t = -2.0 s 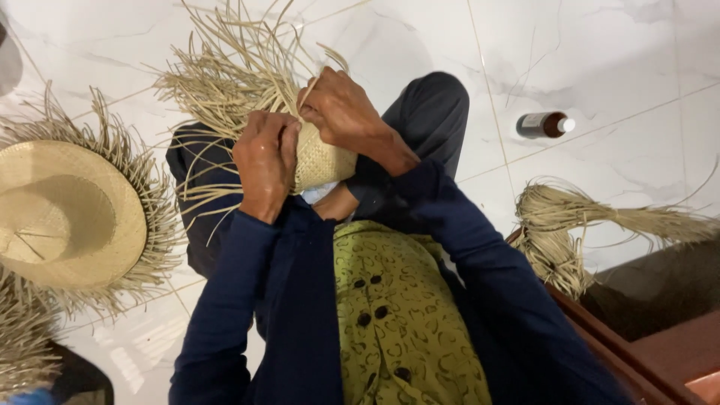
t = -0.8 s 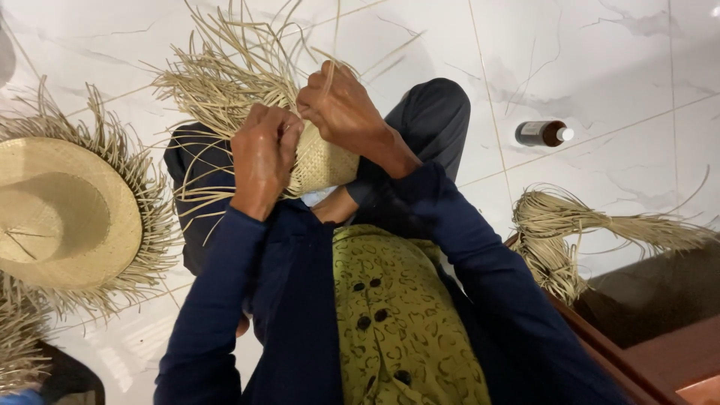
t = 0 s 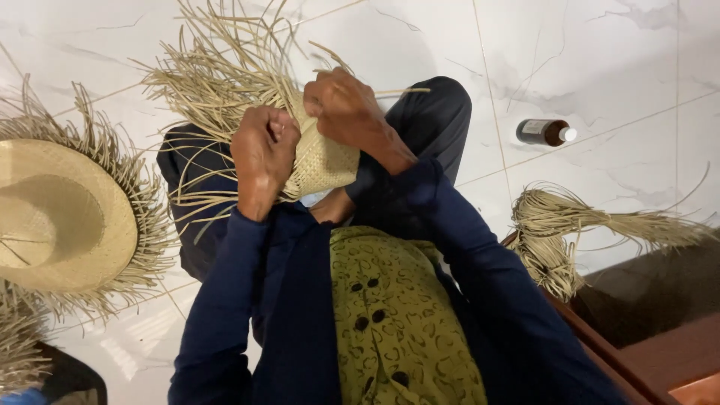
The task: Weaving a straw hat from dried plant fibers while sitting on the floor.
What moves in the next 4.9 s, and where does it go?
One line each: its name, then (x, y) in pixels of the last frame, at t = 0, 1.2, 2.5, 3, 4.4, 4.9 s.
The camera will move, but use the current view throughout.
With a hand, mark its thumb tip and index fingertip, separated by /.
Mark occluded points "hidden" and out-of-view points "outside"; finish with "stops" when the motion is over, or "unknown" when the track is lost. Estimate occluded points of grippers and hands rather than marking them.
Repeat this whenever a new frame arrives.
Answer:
left hand: (290, 126)/(285, 125) (287, 123)/(282, 115) (287, 116)/(288, 111) (290, 118)/(286, 114) (289, 113)/(289, 112) (288, 110)/(284, 114)
right hand: (326, 110)/(323, 116) (322, 97)/(319, 100) (327, 85)/(311, 82) (310, 105)/(309, 104) (309, 106)/(301, 106) (323, 96)/(316, 101)

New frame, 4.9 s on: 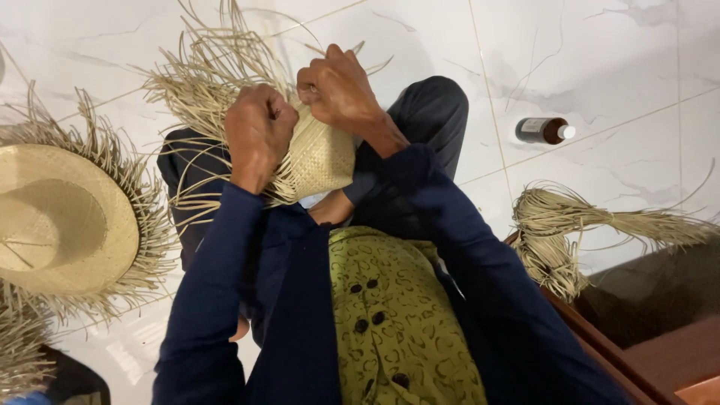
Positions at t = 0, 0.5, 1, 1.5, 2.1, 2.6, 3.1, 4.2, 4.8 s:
partly woven straw hat with long loose fibers: (300, 139) (300, 139) (298, 139) (291, 141) (286, 141) (290, 133) (284, 144) (279, 133) (277, 137)
left hand: (285, 109)/(281, 114) (283, 111)/(282, 112) (286, 112)/(280, 108) (276, 107)/(262, 96) (258, 176)/(286, 180) (263, 160)/(257, 147) (204, 171)/(188, 163) (276, 153)/(269, 157) (280, 165)/(276, 159)
right hand: (320, 95)/(313, 100) (320, 94)/(296, 92) (304, 98)/(301, 98) (338, 95)/(340, 83) (352, 102)/(335, 99) (385, 93)/(367, 94) (351, 125)/(350, 108) (304, 149)/(295, 138) (279, 134)/(293, 110)

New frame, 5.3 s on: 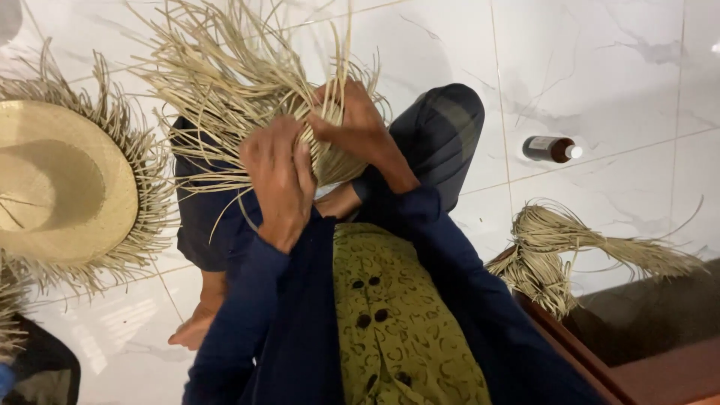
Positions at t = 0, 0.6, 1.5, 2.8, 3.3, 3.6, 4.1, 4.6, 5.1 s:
partly woven straw hat with long loose fibers: (306, 124) (296, 132) (305, 131) (309, 128) (300, 129) (292, 127) (288, 130) (289, 129) (296, 125)
left hand: (305, 144)/(297, 123) (280, 150)/(282, 150) (289, 122)/(288, 116) (277, 153)/(293, 124) (266, 154)/(281, 128) (293, 161)/(278, 147) (282, 157)/(266, 139) (290, 161)/(281, 157) (287, 111)/(254, 96)
right hand: (316, 120)/(319, 103) (303, 95)/(310, 92) (292, 97)/(310, 90) (361, 103)/(346, 90) (356, 95)/(338, 88) (340, 136)/(320, 116) (309, 150)/(304, 136) (305, 145)/(307, 143) (305, 144)/(312, 146)

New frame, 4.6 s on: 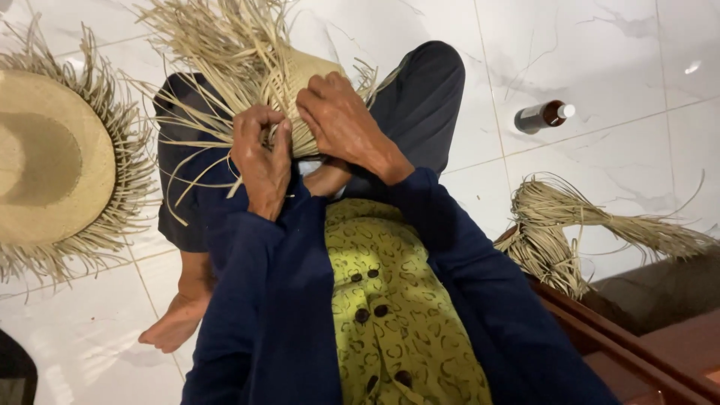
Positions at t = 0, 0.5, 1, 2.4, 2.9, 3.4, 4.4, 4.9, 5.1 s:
left hand: (287, 127)/(279, 121) (285, 77)/(252, 60) (218, 47)/(231, 46) (295, 128)/(270, 91) (293, 119)/(285, 109) (294, 121)/(285, 110) (297, 124)/(290, 122) (295, 123)/(289, 114) (296, 124)/(294, 119)
right hand: (302, 112)/(304, 111) (303, 111)/(309, 113) (350, 73)/(332, 53) (317, 100)/(327, 100) (319, 105)/(307, 105) (310, 108)/(307, 113) (312, 110)/(312, 108) (315, 102)/(299, 103) (326, 108)/(302, 114)

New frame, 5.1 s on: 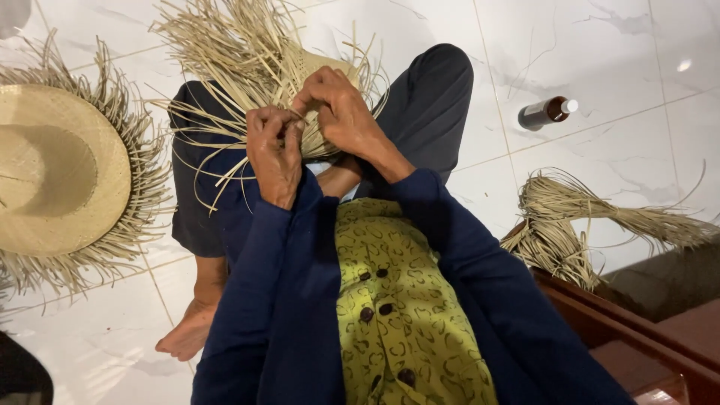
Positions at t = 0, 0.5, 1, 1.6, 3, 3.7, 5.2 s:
left hand: (299, 125)/(297, 120) (301, 123)/(295, 117) (297, 118)/(282, 103) (299, 121)/(299, 111) (303, 120)/(297, 116) (296, 110)/(281, 85) (299, 112)/(293, 110)
right hand: (327, 109)/(304, 115) (310, 103)/(315, 101) (325, 96)/(325, 104) (334, 93)/(311, 95) (319, 99)/(318, 100) (322, 94)/(324, 95) (327, 103)/(326, 99)

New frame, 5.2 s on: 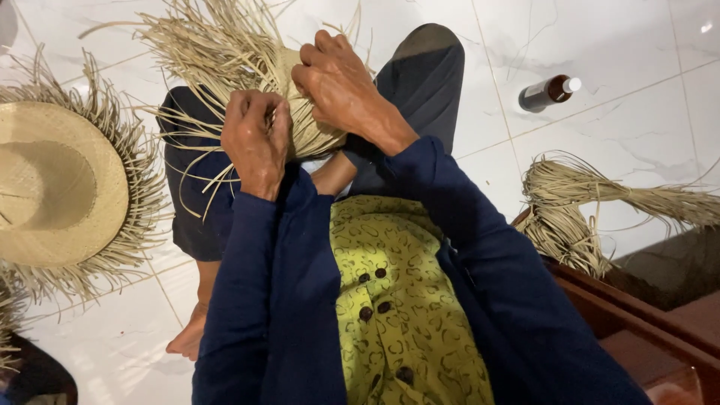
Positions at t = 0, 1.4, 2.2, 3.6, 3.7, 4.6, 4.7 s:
left hand: (284, 107)/(277, 106) (286, 101)/(279, 96) (281, 100)/(279, 93) (280, 95)/(277, 80) (280, 94)/(277, 86) (269, 68)/(262, 71) (261, 66)/(256, 62)
right hand: (316, 95)/(313, 92) (301, 79)/(304, 85) (310, 78)/(289, 80) (307, 69)/(283, 67) (306, 66)/(282, 70) (302, 123)/(281, 92) (301, 124)/(281, 94)

